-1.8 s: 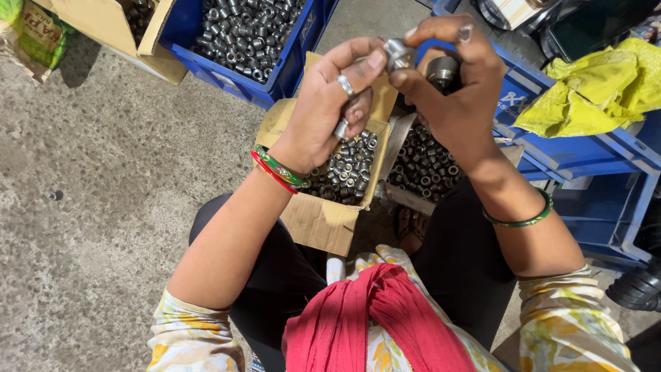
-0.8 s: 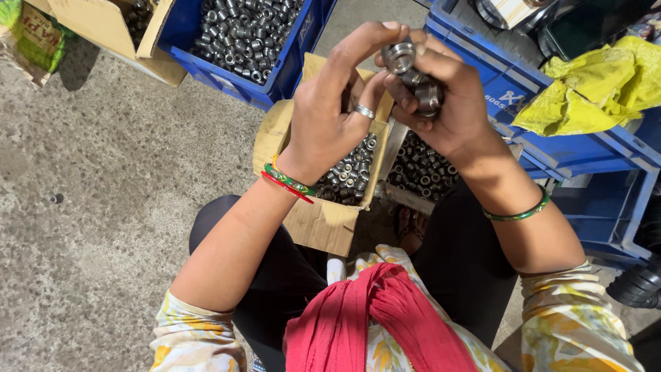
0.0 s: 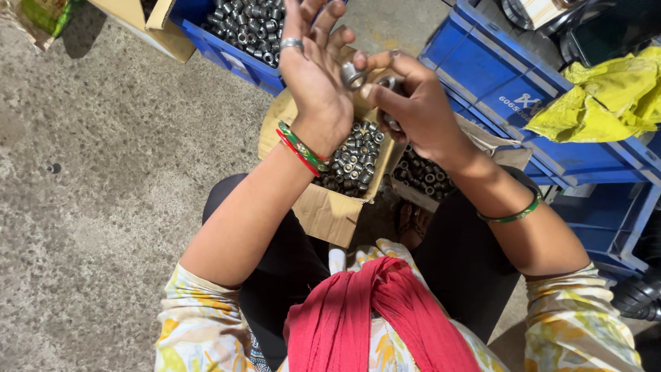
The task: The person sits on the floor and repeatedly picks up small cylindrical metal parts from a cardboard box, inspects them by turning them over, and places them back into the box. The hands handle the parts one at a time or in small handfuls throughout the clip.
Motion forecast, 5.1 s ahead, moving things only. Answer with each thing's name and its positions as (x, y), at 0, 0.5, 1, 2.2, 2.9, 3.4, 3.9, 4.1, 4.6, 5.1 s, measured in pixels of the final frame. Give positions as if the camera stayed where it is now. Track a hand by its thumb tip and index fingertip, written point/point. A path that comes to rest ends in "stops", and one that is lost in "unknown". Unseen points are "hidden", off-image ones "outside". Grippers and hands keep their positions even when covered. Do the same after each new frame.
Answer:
cylindrical steel bushing: (352, 75) (389, 66) (419, 64) (416, 60) (434, 95) hidden hidden hidden hidden hidden
small bunch of steel bushings: (391, 101) (421, 80) (445, 80) (448, 74) (460, 91) (412, 114) (292, 26) hidden hidden hidden
left hand: (286, 7)/outside (375, 27)/(396, 31) (403, 55)/(411, 48) (406, 72)/(404, 39) (361, 40)/(369, 23) (319, 9)/(329, 7) (247, 7)/(258, 1) (258, 4)/(273, 9) (284, 11)/(298, 10) (299, 16)/(315, 24)
right hand: (369, 88)/(365, 71) (386, 71)/(406, 55) (409, 67)/(426, 51) (408, 66)/(421, 46) (442, 102)/(441, 88) (397, 98)/(389, 111) outside/(298, 5) (303, 77)/(300, 56) (331, 158)/(337, 135) (333, 160)/(338, 138)

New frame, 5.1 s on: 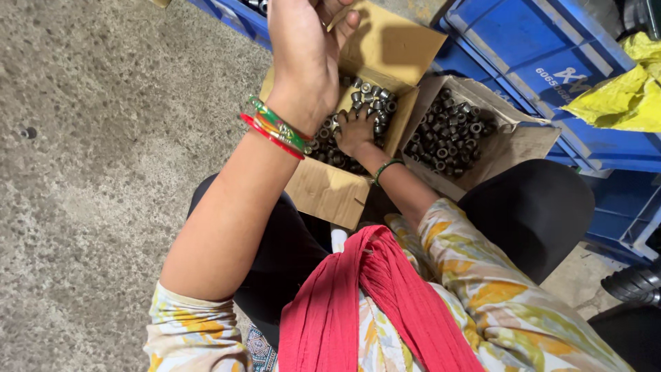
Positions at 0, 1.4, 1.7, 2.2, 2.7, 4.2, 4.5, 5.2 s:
large handful of steel bushings: hidden hidden (355, 38) (373, 44) (391, 45) hidden (361, 30) outside
right hand: (333, 133)/(339, 107) (426, 9)/(426, 38) (315, 90)/(321, 74) (313, 117)/(316, 102) (319, 114)/(322, 98) (338, 117)/(336, 109) (315, 120)/(314, 104) (407, 38)/(399, 17)

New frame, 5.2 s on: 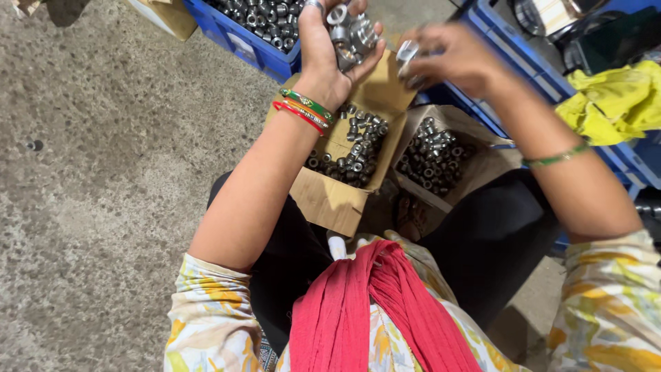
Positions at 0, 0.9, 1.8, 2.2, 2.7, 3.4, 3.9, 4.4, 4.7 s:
large handful of steel bushings: (351, 36) (368, 57) (383, 76) (385, 78) (399, 94) (403, 102) stops
cylindrical steel bushing: (407, 52) hidden (458, 37) (460, 29) (449, 34) (439, 50) (440, 57) (436, 63) (437, 57)
left hand: outside/(352, 2) (341, 19)/(381, 9) (360, 29)/(405, 29) (373, 21)/(400, 31) (412, 40)/(426, 58) (421, 55)/(428, 66) (417, 62)/(431, 63) (416, 69)/(431, 67) (418, 65)/(433, 59)
right hand: (408, 69)/(400, 54) (402, 78)/(410, 44) (471, 47)/(466, 15) (454, 39)/(471, 2) (444, 48)/(464, 18) (431, 68)/(455, 37) (438, 75)/(446, 44) (446, 58)/(437, 54) (438, 71)/(443, 44)

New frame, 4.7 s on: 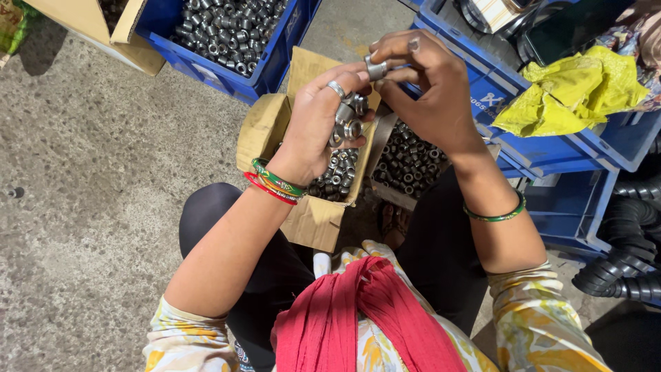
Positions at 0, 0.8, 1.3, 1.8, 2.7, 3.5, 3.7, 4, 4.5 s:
cylindrical steel bushing: (376, 68) (375, 72) (374, 76) (378, 71) (375, 67) (389, 45) (388, 46) (392, 57) (387, 57)
left hand: (358, 78)/(375, 69) (356, 83)/(370, 75) (361, 87)/(372, 84) (361, 87)/(373, 79) (360, 86)/(370, 71) (358, 82)/(373, 55) (359, 82)/(373, 53) (363, 86)/(378, 58) (360, 84)/(375, 61)
right hand: (380, 81)/(378, 55) (382, 74)/(379, 55) (379, 76)/(380, 66) (382, 85)/(383, 64) (382, 76)/(389, 51) (402, 58)/(394, 30) (400, 58)/(395, 28) (387, 65)/(394, 41) (383, 65)/(388, 40)

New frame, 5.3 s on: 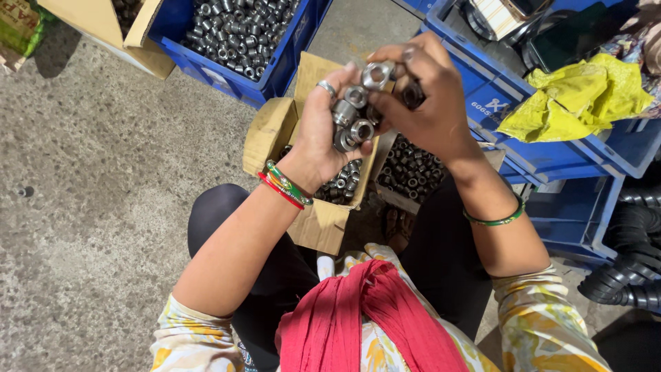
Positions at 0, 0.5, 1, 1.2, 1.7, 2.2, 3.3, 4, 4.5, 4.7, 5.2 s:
large handful of steel bushings: (353, 117) (353, 119) (353, 119) (353, 119) (355, 120) (358, 130) (363, 125) (362, 124) (365, 126) (365, 127) (347, 113)
cylindrical steel bushing: (412, 95) (419, 88) (423, 90) (428, 88) (418, 99) hidden (420, 98) (416, 98) (418, 96) (415, 97) (434, 106)
cylindrical steel bushing: (376, 75) (377, 66) (379, 63) (385, 62) (381, 74) (389, 78) (386, 74) (386, 74) (385, 74) (385, 77) (423, 87)
left hand: (347, 65)/(371, 88) (353, 73)/(365, 76) (354, 69)/(365, 78) (355, 67)/(368, 74) (358, 65)/(379, 79) (373, 76)/(386, 82) (364, 68)/(384, 94) (363, 71)/(381, 90) (361, 68)/(385, 99) (363, 66)/(390, 97) (321, 65)/(354, 74)
right hand: (375, 98)/(375, 62) (386, 78)/(392, 56) (378, 75)/(394, 50) (384, 71)/(398, 48) (376, 89)/(388, 60) (373, 91)/(402, 64) (376, 85)/(390, 61) (374, 84)/(391, 62) (370, 83)/(392, 62) (371, 87)/(389, 67) (410, 67)/(404, 69)

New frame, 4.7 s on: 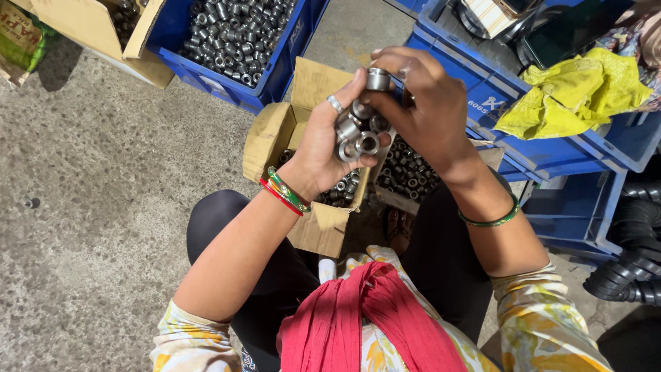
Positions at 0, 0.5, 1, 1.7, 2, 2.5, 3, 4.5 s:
large handful of steel bushings: (359, 130) (342, 116) (336, 119) (353, 127) (353, 127) (350, 124) (348, 121) (340, 111)
cylindrical steel bushing: (409, 98) (427, 107) (391, 119) (418, 88) (416, 95) (418, 99) (413, 89) hidden
cylindrical steel bushing: (378, 80) (416, 88) hidden hidden hidden hidden hidden hidden
cylindrical steel bushing: hidden hidden (349, 109) (372, 68) (372, 68) (369, 73) (371, 72) (370, 84)
left hand: (356, 70)/(384, 99) (315, 69)/(348, 77) (328, 70)/(350, 82) (352, 75)/(373, 81) (353, 78)/(370, 80) (351, 76)/(367, 81) (365, 83)/(369, 89) (370, 92)/(349, 91)
right hand: (365, 90)/(381, 69) (402, 69)/(396, 71) (346, 121)/(348, 91) (376, 82)/(386, 64) (379, 80)/(386, 68) (383, 80)/(385, 75) (387, 78)/(387, 81) (390, 77)/(382, 93)

